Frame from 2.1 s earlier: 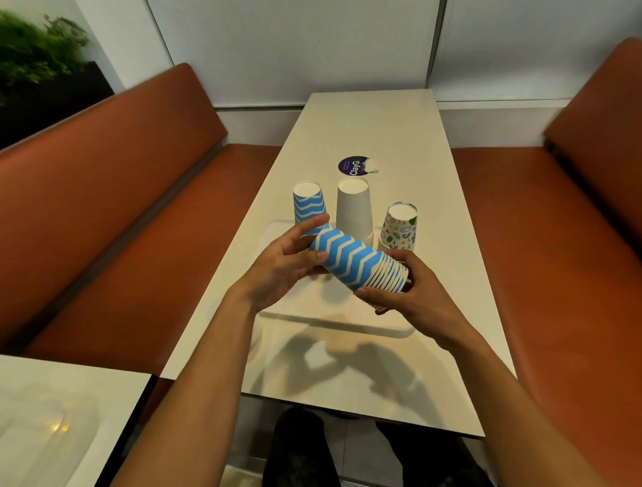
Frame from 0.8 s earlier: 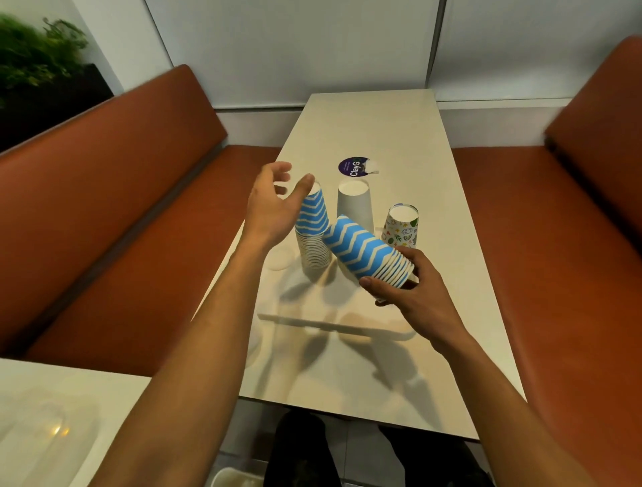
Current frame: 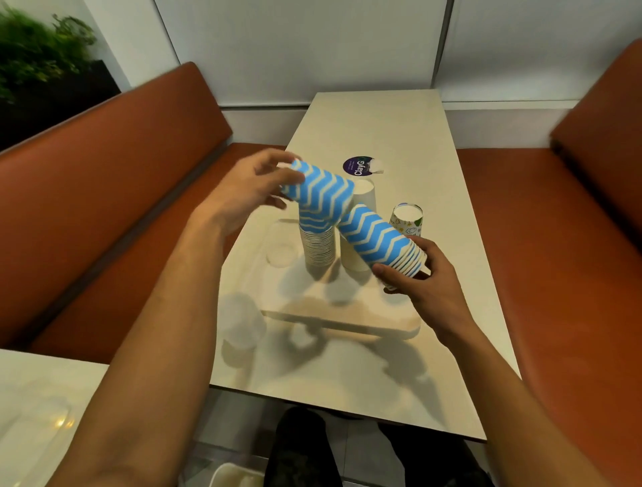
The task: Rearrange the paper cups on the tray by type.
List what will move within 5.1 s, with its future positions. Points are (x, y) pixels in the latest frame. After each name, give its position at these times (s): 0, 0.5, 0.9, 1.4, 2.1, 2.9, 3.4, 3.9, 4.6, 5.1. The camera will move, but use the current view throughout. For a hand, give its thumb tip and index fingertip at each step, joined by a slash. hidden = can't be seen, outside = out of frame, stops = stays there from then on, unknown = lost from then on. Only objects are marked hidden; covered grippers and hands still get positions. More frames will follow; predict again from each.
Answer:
stack of blue zigzag paper cups: (381, 242) (387, 238) (379, 245) (363, 241) (376, 232) (372, 233) (377, 228) (375, 228) (369, 228) (375, 230)
blue zigzag paper cup: (319, 190) (304, 164) (314, 200) (313, 204) (313, 204) hidden hidden hidden hidden hidden
blue zigzag paper cup: hidden hidden hidden hidden (304, 162) (315, 210) (315, 210) hidden hidden hidden
blue zigzag paper cup: hidden hidden hidden hidden hidden hidden (307, 171) (311, 188) (310, 214) (310, 214)
left hand: (300, 178)/(302, 166) (306, 150)/(291, 129) (325, 181)/(306, 153) (335, 236)/(353, 202) (311, 149)/(295, 127) (322, 181)/(320, 170) (297, 159)/(282, 152) (325, 178)/(301, 159) (342, 199)/(330, 193) (288, 180)/(272, 176)
right hand: (376, 271)/(397, 242) (382, 265)/(403, 240) (375, 272)/(396, 242) (369, 273)/(382, 238) (376, 265)/(399, 232) (379, 266)/(401, 233) (386, 259)/(405, 228) (385, 257)/(406, 228) (380, 253)/(389, 226) (381, 254)/(399, 227)

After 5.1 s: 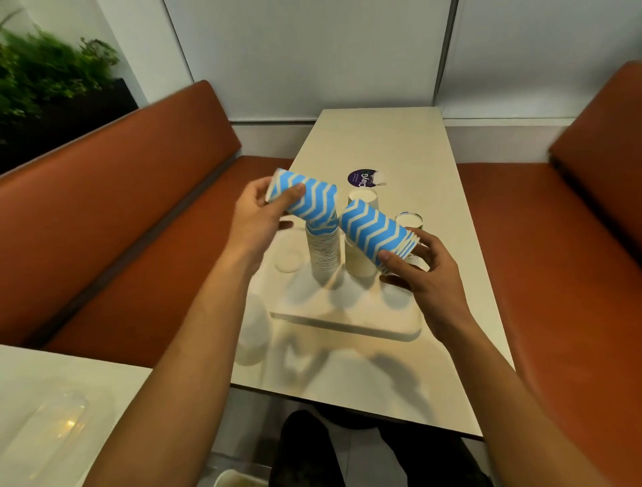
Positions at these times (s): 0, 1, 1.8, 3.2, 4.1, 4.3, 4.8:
stack of blue zigzag paper cups: (378, 235) (379, 224) (367, 232) (358, 225) (383, 222) (384, 222) (363, 221)
blue zigzag paper cup: (304, 198) (324, 189) (324, 189) hidden hidden hidden hidden
blue zigzag paper cup: hidden hidden (321, 188) (321, 172) (321, 172) hidden hidden
blue zigzag paper cup: hidden hidden hidden hidden (317, 159) (321, 182) (317, 168)
left hand: (299, 189)/(284, 185) (315, 185)/(287, 175) (342, 217)/(334, 213) (341, 227)/(339, 213) (329, 184)/(306, 165) (331, 188)/(302, 163) (348, 214)/(339, 200)
right hand: (383, 256)/(401, 232) (383, 254)/(404, 226) (367, 254)/(384, 221) (375, 244)/(381, 220) (398, 239)/(407, 222) (400, 237)/(407, 220) (381, 226)/(387, 219)

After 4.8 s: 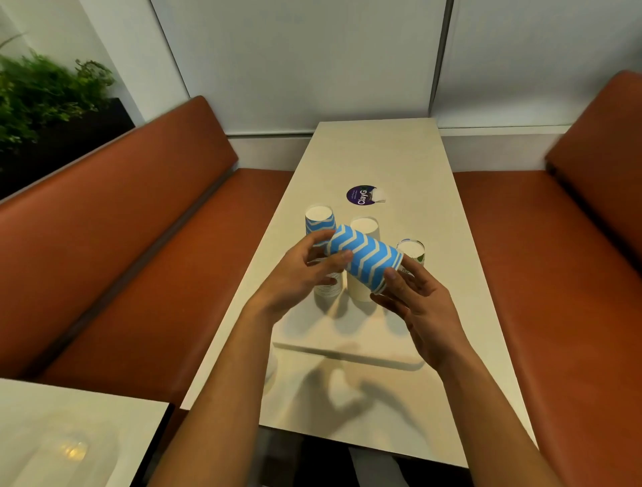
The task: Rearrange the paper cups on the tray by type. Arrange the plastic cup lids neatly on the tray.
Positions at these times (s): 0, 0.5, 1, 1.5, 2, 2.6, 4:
stack of blue zigzag paper cups: (366, 257) (381, 253) (397, 214) (328, 180) (318, 213) (320, 229) (320, 229)
blue zigzag paper cup: hidden (305, 198) (319, 219) (320, 233) hidden hidden hidden
stack of translucent plastic lids: (270, 363) (270, 363) (270, 363) (270, 363) (270, 363) (270, 363) (249, 356)
left hand: (351, 253)/(341, 235) (306, 197)/(286, 182) (328, 218)/(306, 196) (303, 168)/(308, 169) (301, 204)/(306, 209) (263, 200)/(266, 196) (250, 346)/(246, 343)
right hand: (386, 270)/(390, 253) (387, 278)/(401, 261) (380, 246)/(394, 219) (318, 205)/(342, 170) (311, 230)/(329, 197) (301, 211)/(326, 171) (262, 385)/(277, 335)

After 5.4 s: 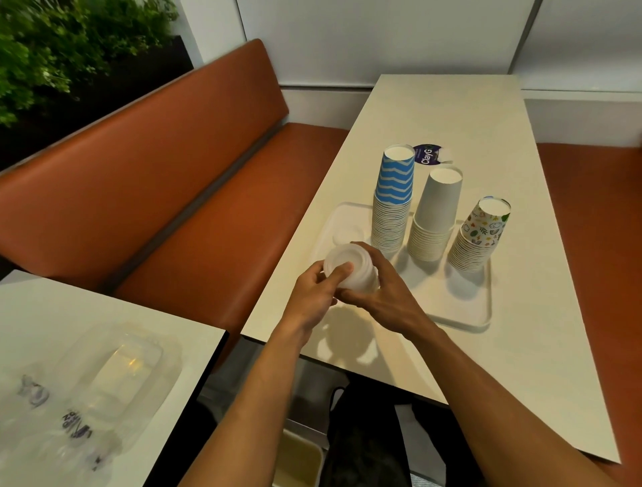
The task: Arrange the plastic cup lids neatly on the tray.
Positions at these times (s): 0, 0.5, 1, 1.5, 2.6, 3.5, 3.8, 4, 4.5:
stack of translucent plastic lids: (349, 268) (374, 257) (383, 259) (386, 257) (375, 251) (382, 255) stops
translucent plastic lid: hidden (357, 244) (342, 228) (350, 233) (351, 219) hidden hidden hidden hidden
translucent plastic lid: hidden hidden hidden hidden (364, 243) (350, 231) (351, 231) (354, 232) (358, 231)
left hand: (348, 261)/(346, 261) (374, 252)/(350, 229) (355, 232)/(330, 213) (364, 240)/(342, 218) (374, 256)/(360, 223) (360, 250)/(347, 213) (361, 248)/(350, 214) (366, 248)/(358, 219) (363, 248)/(362, 226)
right hand: (333, 290)/(352, 244) (350, 270)/(370, 232) (368, 269)/(391, 237) (368, 269)/(389, 237) (354, 265)/(375, 231) (365, 263)/(388, 233) (365, 265)/(387, 235) stops

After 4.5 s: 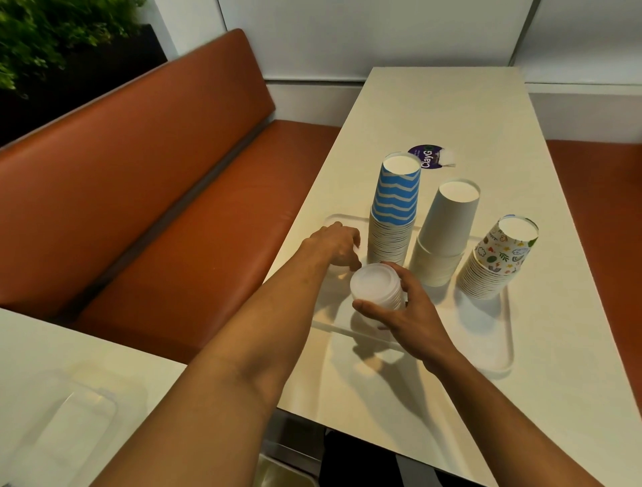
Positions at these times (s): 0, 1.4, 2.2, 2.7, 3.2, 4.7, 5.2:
left hand: (358, 270)/(356, 243) (361, 262)/(342, 234) (355, 264)/(336, 227) (345, 261)/(330, 219) (387, 302)/(361, 259) (356, 259)/(335, 226) (351, 265)/(338, 224)

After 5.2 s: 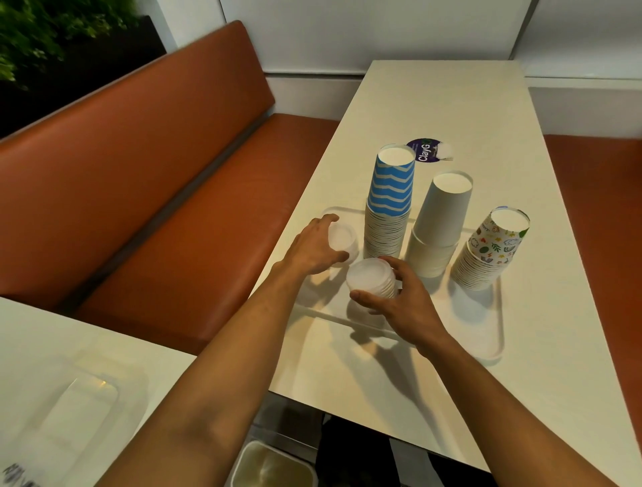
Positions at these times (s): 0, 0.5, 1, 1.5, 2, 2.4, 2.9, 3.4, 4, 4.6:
stack of translucent plastic lids: (372, 280) (371, 281) (361, 289) (368, 289) stops
translucent plastic lid: hidden hidden hidden (349, 276) (334, 233) (340, 234) (341, 236) (341, 236) hidden hidden
translucent plastic lid: hidden hidden hidden hidden hidden hidden hidden hidden (347, 251) (341, 230)
left hand: (347, 256)/(335, 216) (334, 257)/(322, 212) (372, 301)/(347, 262) (362, 287)/(341, 255) (347, 240)/(326, 211) (350, 251)/(336, 215) (340, 249)/(331, 209) (377, 290)/(357, 257) (360, 260)/(342, 235) (352, 247)/(337, 206)
right hand: (352, 292)/(380, 255) (348, 295)/(376, 256) (343, 316)/(369, 263) (344, 304)/(370, 260) (350, 298)/(377, 258) (354, 298)/(380, 259) (354, 297)/(382, 258) (347, 308)/(373, 261) (349, 300)/(377, 259) (354, 302)/(379, 261)

